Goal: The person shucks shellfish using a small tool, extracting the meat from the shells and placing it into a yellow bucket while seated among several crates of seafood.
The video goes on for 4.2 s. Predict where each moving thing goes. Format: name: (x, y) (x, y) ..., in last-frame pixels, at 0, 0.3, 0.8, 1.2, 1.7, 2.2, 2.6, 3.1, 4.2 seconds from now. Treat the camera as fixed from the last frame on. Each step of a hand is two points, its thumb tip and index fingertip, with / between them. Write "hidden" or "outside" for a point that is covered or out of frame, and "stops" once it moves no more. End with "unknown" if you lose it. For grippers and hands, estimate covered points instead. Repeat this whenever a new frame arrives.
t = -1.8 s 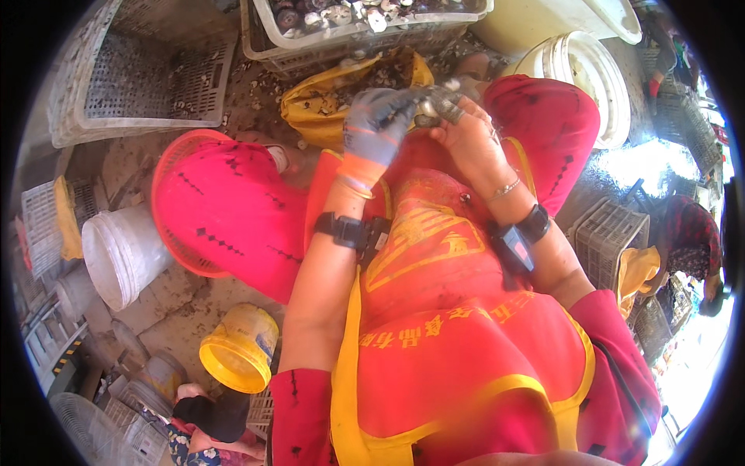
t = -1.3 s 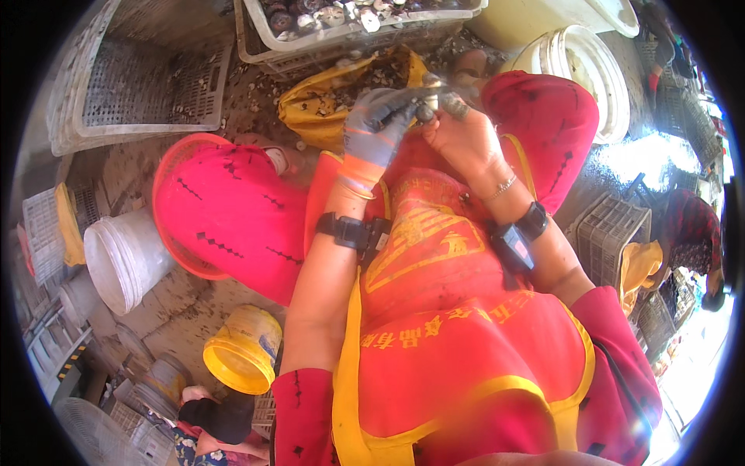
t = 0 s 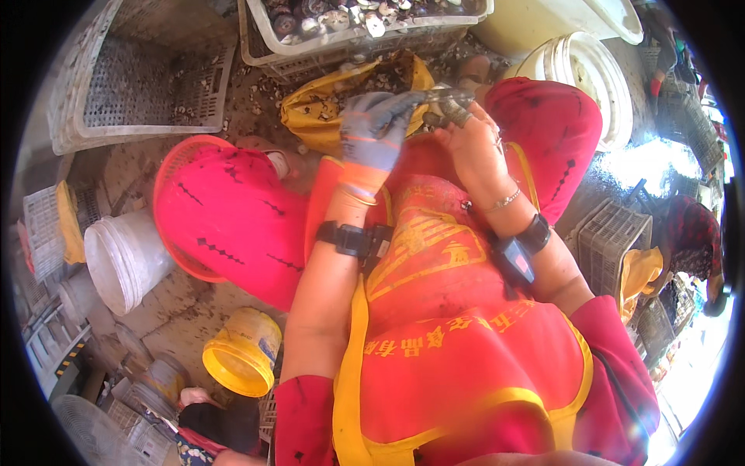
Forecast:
small paring knife: (417, 98) (399, 99) (403, 104) (387, 106) (383, 97) (357, 74) (394, 83) (395, 98) (396, 94)
water chestnut: hidden hidden hidden hidden hidden outside (406, 115) (429, 97) (436, 109)
left hand: (404, 111)/(411, 96) (397, 114)/(397, 99) (401, 114)/(403, 100) (379, 121)/(378, 110) (377, 109)/(370, 98) (355, 97)/(357, 86) (390, 108)/(391, 96) (387, 108)/(386, 93) (381, 108)/(387, 94)
right hand: (455, 104)/(442, 90) (451, 112)/(433, 99) (447, 109)/(436, 93) (453, 101)/(437, 89) outside outside (406, 135)/(405, 107) (432, 111)/(433, 94) (437, 125)/(442, 113)

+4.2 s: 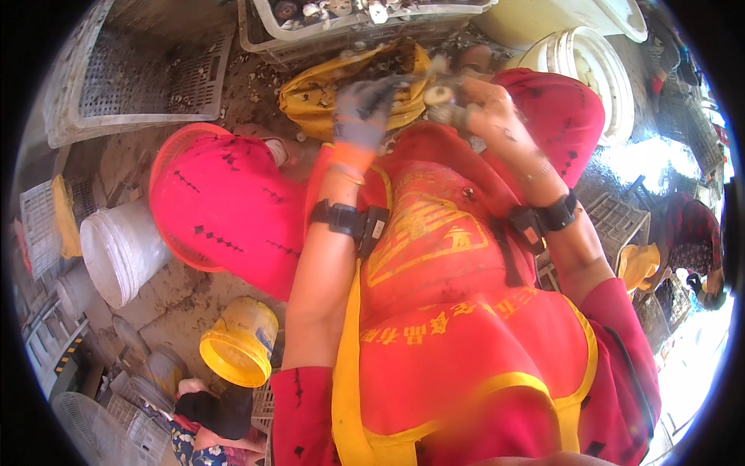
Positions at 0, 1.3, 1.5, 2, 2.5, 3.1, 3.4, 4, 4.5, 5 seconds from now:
small paring knife: (398, 82) (420, 114) (427, 109) (436, 105) (391, 86) (414, 83) (410, 98) (424, 89) (431, 94) (380, 70)
water chestnut: (439, 97) (464, 129) (446, 141) hidden hidden hidden hidden hidden hidden hidden
water chestnut: hidden hidden hidden (438, 128) (459, 99) (469, 77) (457, 102) (445, 97) (446, 103) (447, 90)
left hand: (383, 95)/(389, 81) (396, 119)/(413, 107) (422, 120)/(428, 106) (433, 125)/(436, 112) (395, 100)/(397, 88) (402, 96)/(402, 85) (391, 108)/(399, 95) (398, 96)/(408, 83) (402, 95)/(416, 79) (370, 94)/(373, 79)
right hand: (441, 112)/(445, 101) (487, 136)/(467, 110) (470, 140)/(452, 115) (432, 145)/(446, 131) (450, 107)/(453, 91) (454, 85)/(466, 60) (455, 118)/(459, 99) (441, 108)/(439, 91) (432, 113)/(438, 82) (445, 104)/(437, 84)

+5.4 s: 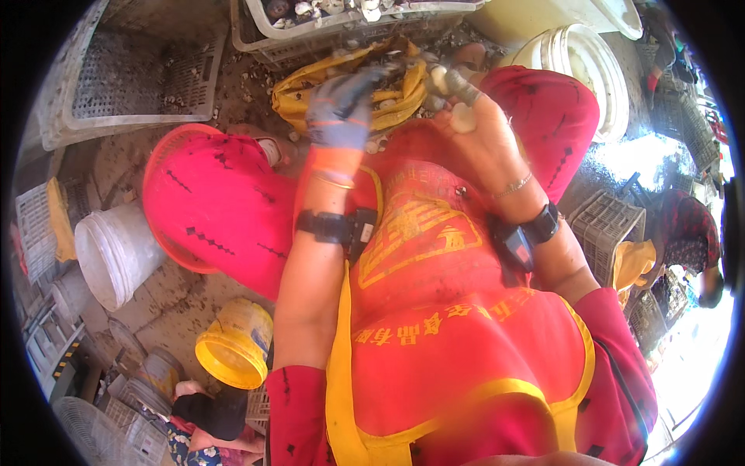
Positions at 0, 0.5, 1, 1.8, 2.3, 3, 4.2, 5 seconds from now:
small paring knife: (384, 70) (405, 90) (417, 90) (415, 81) (403, 78) (387, 77) (410, 85) (322, 88)
water chestnut: (462, 119) (447, 124) (447, 124) (451, 119) (450, 115) (445, 121) (444, 118) hidden
water chestnut: (440, 80) (425, 93) (429, 100) (431, 89) (431, 84) (428, 84) (418, 97) hidden
left hand: (375, 93)/(385, 74) (395, 92)/(401, 78) (392, 96)/(402, 81) (391, 95)/(400, 79) (390, 93)/(396, 76) (387, 90)/(390, 74) (386, 96)/(390, 82) (323, 106)/(320, 100)
right hand: (456, 86)/(443, 80) (446, 84)/(429, 77) (445, 91)/(433, 79) (453, 90)/(437, 75) (452, 81)/(434, 72) (445, 88)/(433, 77) (435, 93)/(420, 78) (385, 77)/(380, 67)

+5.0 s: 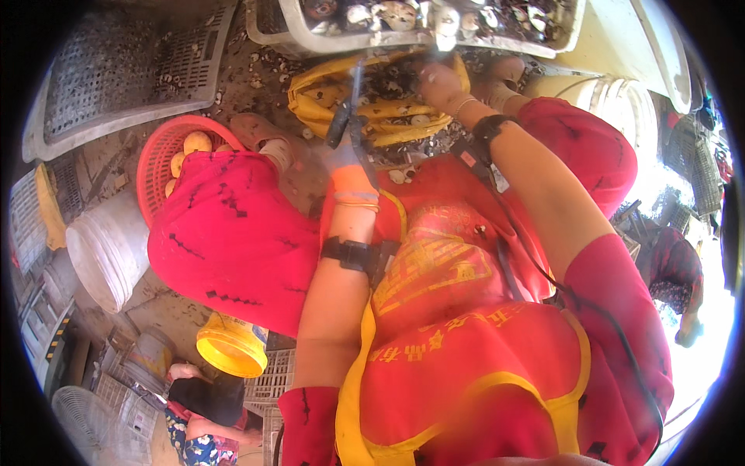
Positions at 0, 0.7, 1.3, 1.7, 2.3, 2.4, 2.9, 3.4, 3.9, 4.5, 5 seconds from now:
small paring knife: (352, 98) (372, 89) (449, 113) (448, 119) (451, 123) (417, 102) (394, 88) (407, 95) (407, 72) (433, 95) (407, 91)
water chestnut: hidden (424, 87) (454, 143) (472, 121) (470, 129) (468, 126) (493, 66) hidden hidden hidden hidden
water chestnut: hidden hidden hidden hidden hidden hidden hidden outside (474, 66) (443, 127) (463, 116)
left hand: (352, 121)/(347, 111) (375, 110)/(368, 98) (440, 141)/(445, 118) (429, 130)/(429, 112) (434, 130)/(443, 115) (411, 118)/(414, 103) (380, 108)/(376, 96) (395, 112)/(393, 97) (413, 103)/(399, 73) (437, 130)/(431, 111) (395, 114)/(391, 101)
right hand: (418, 84)/(413, 71) (428, 84)/(418, 77) (441, 162)/(449, 135) (465, 141)/(465, 115) (470, 148)/(468, 118) (467, 148)/(465, 118) (489, 70)/(493, 48) (473, 16)/outside (516, 81)/(476, 77) (463, 148)/(458, 112) (456, 143)/(462, 109)

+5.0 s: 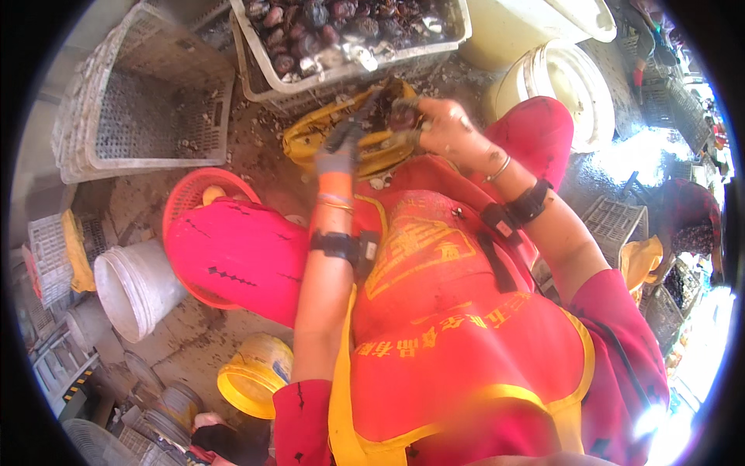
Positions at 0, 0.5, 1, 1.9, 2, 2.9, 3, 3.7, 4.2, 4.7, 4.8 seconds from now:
small paring knife: (362, 114) (387, 124) (395, 123) (347, 111) (349, 109) (389, 113) (376, 116) (401, 126) (385, 121) (370, 121) (404, 129)
water chestnut: (403, 116) (412, 125) (416, 126) (416, 132) (418, 129) hidden hidden hidden hidden hidden hidden
water chestnut: hidden hidden hidden hidden hidden (406, 139) (411, 134) (420, 126) (432, 111) (407, 143) (415, 137)
left hand: (356, 132)/(354, 125) (378, 136)/(381, 122) (381, 132)/(387, 119) (351, 130)/(352, 115) (351, 128)/(351, 113) (392, 133)/(387, 119) (373, 132)/(368, 121) (382, 130)/(385, 122) (370, 137)/(375, 125) (375, 139)/(377, 125) (385, 135)/(393, 125)
right hand: (404, 139)/(400, 112) (414, 139)/(407, 120) (419, 134)/(412, 114) (417, 147)/(413, 117) (415, 144)/(413, 115) (406, 152)/(403, 122) (407, 147)/(405, 118) (422, 136)/(418, 111) (430, 123)/(428, 97) (408, 165)/(404, 148) (416, 143)/(411, 124)

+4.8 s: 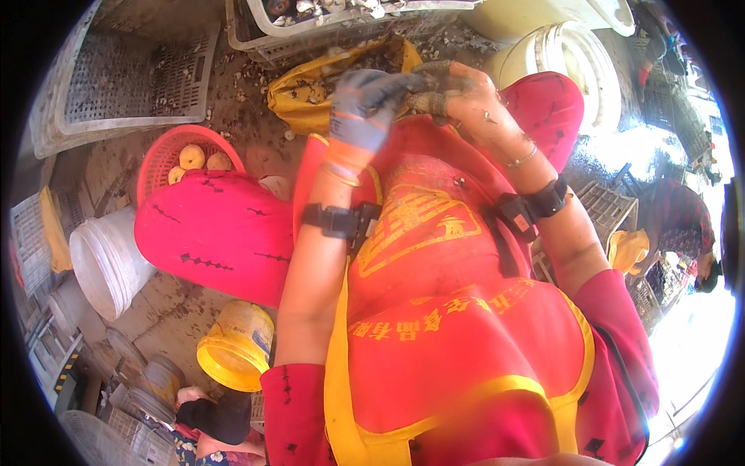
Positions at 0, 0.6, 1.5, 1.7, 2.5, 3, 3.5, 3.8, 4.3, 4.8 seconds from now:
small paring knife: (410, 83) (365, 63) (381, 70) (356, 60) (397, 76) (410, 82) (389, 75) (389, 69) (390, 71) (395, 72)
water chestnut: (424, 92) (420, 85) (426, 85) (433, 77) (418, 83) (418, 87) (419, 82) (424, 74) (424, 76) (422, 84)
left hand: (388, 88)/(399, 78) (367, 85)/(381, 66) (366, 88)/(379, 70) (346, 82)/(351, 63) (383, 84)/(388, 70) (385, 85)/(390, 69) (385, 86)/(388, 69) (385, 83)/(390, 66) (382, 83)/(387, 69) (377, 87)/(385, 72)
right hand: (425, 98)/(420, 78) (422, 99)/(424, 80) (437, 100)/(441, 94) (452, 88)/(438, 71) (446, 82)/(430, 68) (447, 78)/(428, 67) (445, 80)/(428, 69) (438, 85)/(420, 74) (443, 85)/(432, 65) (438, 84)/(426, 73)

